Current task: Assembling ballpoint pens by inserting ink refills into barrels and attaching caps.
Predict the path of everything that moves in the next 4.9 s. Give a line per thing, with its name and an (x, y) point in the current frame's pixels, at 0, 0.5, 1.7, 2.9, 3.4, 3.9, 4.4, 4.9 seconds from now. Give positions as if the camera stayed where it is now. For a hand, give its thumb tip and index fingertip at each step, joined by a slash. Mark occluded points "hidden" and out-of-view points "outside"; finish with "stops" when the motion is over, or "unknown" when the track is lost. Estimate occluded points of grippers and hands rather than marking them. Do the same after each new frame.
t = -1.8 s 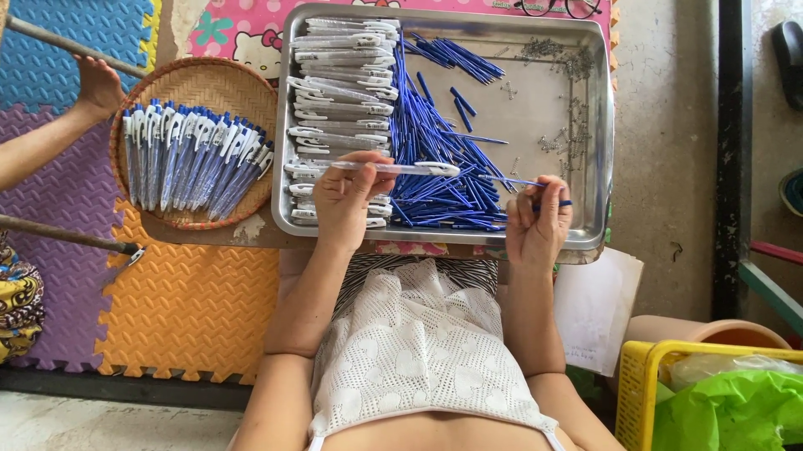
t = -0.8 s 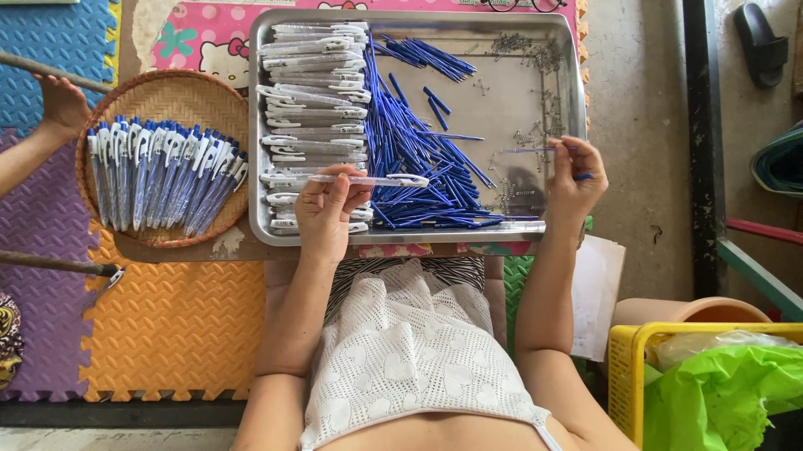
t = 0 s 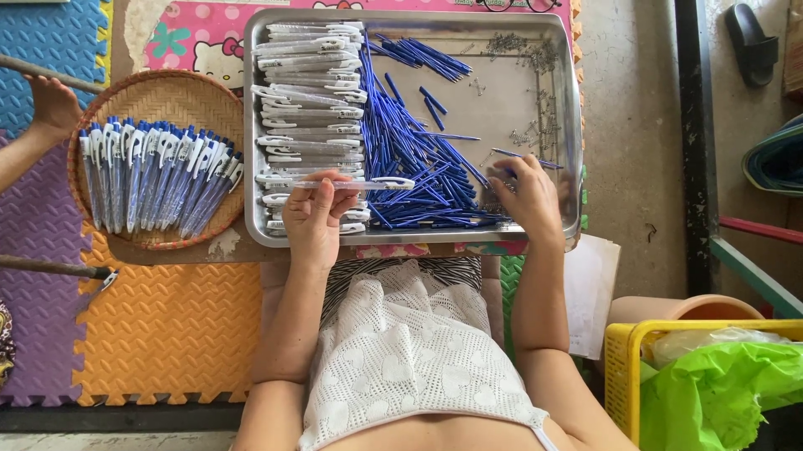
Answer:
clear pen barrel with white clip: (353, 184) (349, 189) (387, 215) (387, 190) (420, 226) (404, 217) (397, 226) (397, 234)
thin blue ink refill: (450, 137) (445, 135) (494, 181) hidden hidden hidden hidden hidden
blue pen plunger cap: (511, 177) hidden (520, 212) (466, 224) (455, 225) (487, 215) (502, 217) (488, 215)
left hand: (326, 183)/(333, 172) (317, 188)/(327, 178) (355, 226)/(359, 214) (350, 203)/(357, 185) (381, 217)/(394, 205) (360, 215)/(371, 204) (356, 230)/(363, 219) (364, 248)/(366, 235)
right hand: (491, 182)/(495, 168) (453, 140)/(451, 132) (488, 189)/(498, 164) (478, 218)/(439, 175) (448, 233)/(415, 181) (510, 214)/(502, 205) (531, 216)/(528, 206) (508, 209)/(507, 203)

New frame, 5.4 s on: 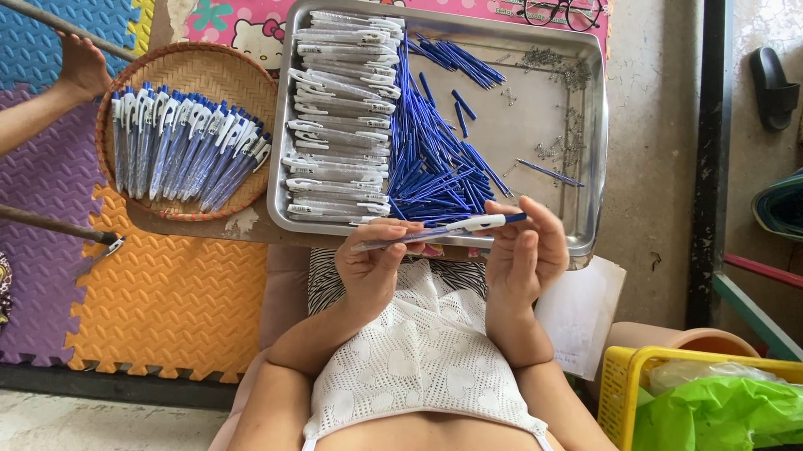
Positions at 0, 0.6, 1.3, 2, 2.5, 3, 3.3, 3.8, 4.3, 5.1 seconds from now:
clear pen barrel with white clip: (429, 233) (429, 252) (431, 244) (443, 237) (451, 251) (475, 248) (438, 231) hidden hidden hidden
left hand: (398, 245)/(399, 235) (408, 265)/(406, 256) (412, 257)/(412, 252) (426, 253)/(429, 244) (437, 262)/(437, 256) (454, 266)/(457, 259) (405, 243)/(411, 230) (204, 180)/(193, 172) (224, 168)/(215, 155) (473, 339)/(479, 330)
right hand: (531, 236)/(528, 201) (512, 246)/(517, 210) (504, 251)/(513, 203) (497, 239)/(472, 217) (534, 228)/(495, 235) (499, 245)/(512, 226) (440, 235)/(464, 195) (515, 189)/(532, 161) (532, 197)/(541, 171) (490, 264)/(484, 267)

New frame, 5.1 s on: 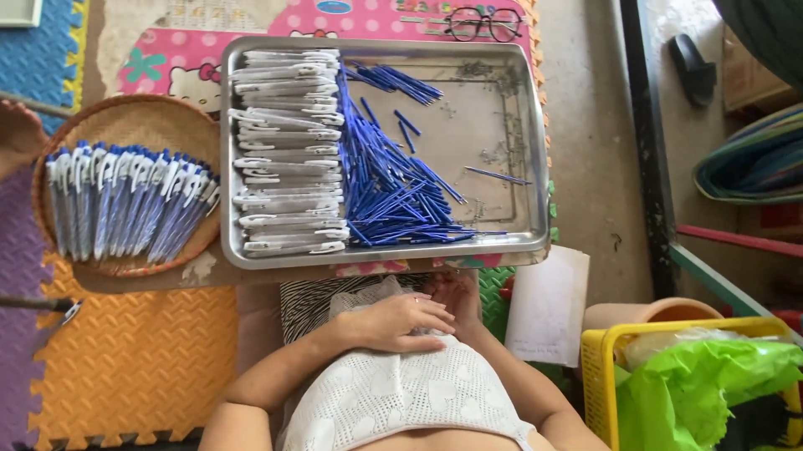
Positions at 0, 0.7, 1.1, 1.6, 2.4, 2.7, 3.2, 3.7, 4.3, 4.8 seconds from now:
left hand: (440, 349)/(447, 338) (364, 310)/(371, 295) (382, 308)/(381, 263) (350, 291)/(353, 283) (387, 345)/(407, 322) (399, 348)/(414, 325) (397, 347)/(415, 323) (403, 340)/(413, 317) (364, 315)/(381, 292) (337, 305)/(342, 293)
right hand: (454, 271)/(448, 275) (395, 314)/(383, 287) (408, 297)/(402, 286) (377, 311)/(373, 266) (456, 403)/(444, 395) (499, 432)/(483, 423) (505, 418)/(508, 394) (538, 429)/(571, 383) (470, 265)/(457, 254) (507, 189)/(504, 177)

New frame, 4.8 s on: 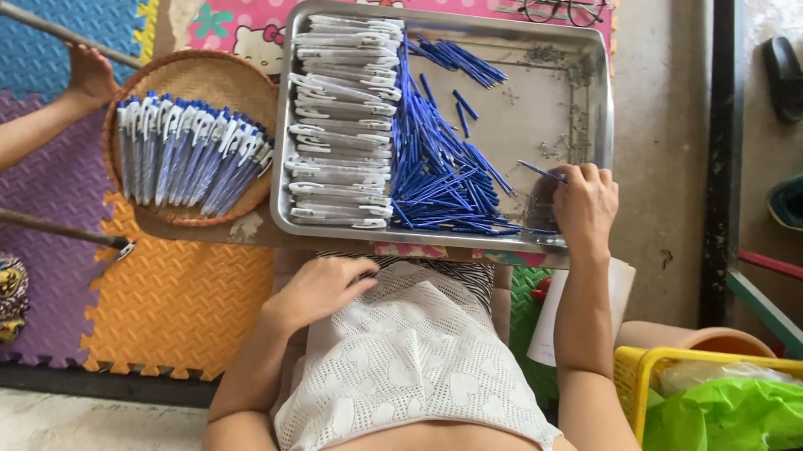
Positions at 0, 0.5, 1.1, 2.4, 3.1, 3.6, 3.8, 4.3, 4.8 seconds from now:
thin blue ink refill: (550, 174) (549, 174) (566, 208) (503, 234) hidden hidden hidden hidden hidden
clear pen barrel with white clip: hidden hidden hidden (423, 222) (434, 235) (418, 221) (422, 217) (407, 206) (405, 212)
left hand: (372, 283)/(377, 272) (312, 149)/(315, 132) (296, 138)/(300, 131) (421, 231)/(433, 222) (431, 249)/(446, 228) (419, 234)/(428, 210) (419, 227)/(429, 209) (397, 182)/(427, 157) (393, 189)/(433, 163)
right hand: (561, 188)/(559, 175) (556, 185)/(559, 180) (554, 238)/(559, 217) (521, 245)/(508, 234) (451, 228)/(457, 197) (433, 241)/(433, 204) (447, 232)/(447, 197) (493, 204)/(491, 192) (479, 216)/(479, 208)

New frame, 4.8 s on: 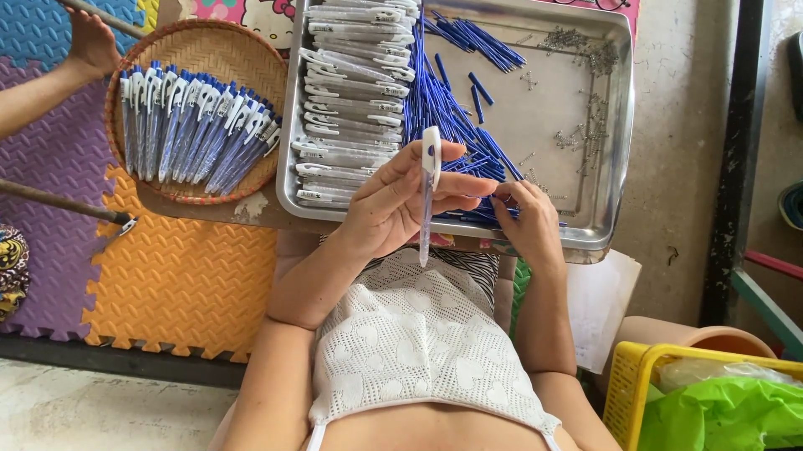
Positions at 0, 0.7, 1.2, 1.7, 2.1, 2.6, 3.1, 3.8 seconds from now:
clear pen barrel with white clip: (428, 194) (394, 182) (453, 212) (466, 221) (470, 243) (470, 246) (481, 250) (486, 245)
blue pen plunger cap: hidden (504, 207) (509, 227) (529, 227) (550, 223) (535, 221) (535, 216) (540, 204)
left hand: (416, 169)/(460, 144) (383, 168)/(415, 145) (472, 240)/(478, 206) (468, 240)/(480, 213) (463, 253)/(485, 235) (464, 254)/(487, 236) (473, 260)/(496, 242) (476, 264)/(502, 235)
right hand: (494, 202)/(495, 194) (503, 211)/(500, 198) (495, 234)/(501, 219) (533, 233)/(531, 219) (573, 227)/(569, 213) (539, 220)/(537, 217) (523, 225)/(515, 222) (534, 208)/(517, 200)

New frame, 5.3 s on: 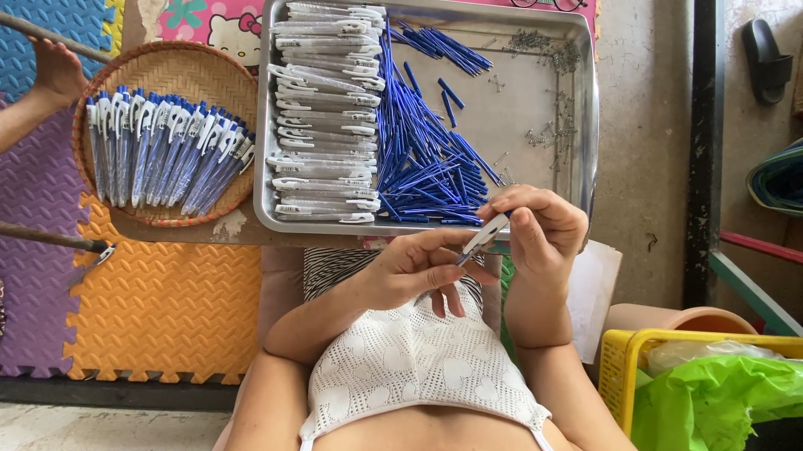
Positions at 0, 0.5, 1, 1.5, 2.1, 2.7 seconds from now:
clear pen barrel with white clip: (465, 254) (463, 254) (461, 235) (445, 231) (457, 225) (456, 223)
blue pen plunger cap: (509, 213) (504, 208) (496, 200) (487, 208) (497, 199) (487, 200)
left hand: (460, 273)/(488, 236) (458, 271)/(484, 232) (458, 256)/(472, 219) (449, 233)/(468, 204) (445, 240)/(467, 217) (443, 237)/(461, 213)
right hand: (519, 213)/(499, 211) (514, 216)/(496, 197) (451, 240)/(472, 175) (438, 232)/(456, 169) (516, 206)/(507, 181) (441, 237)/(478, 167)

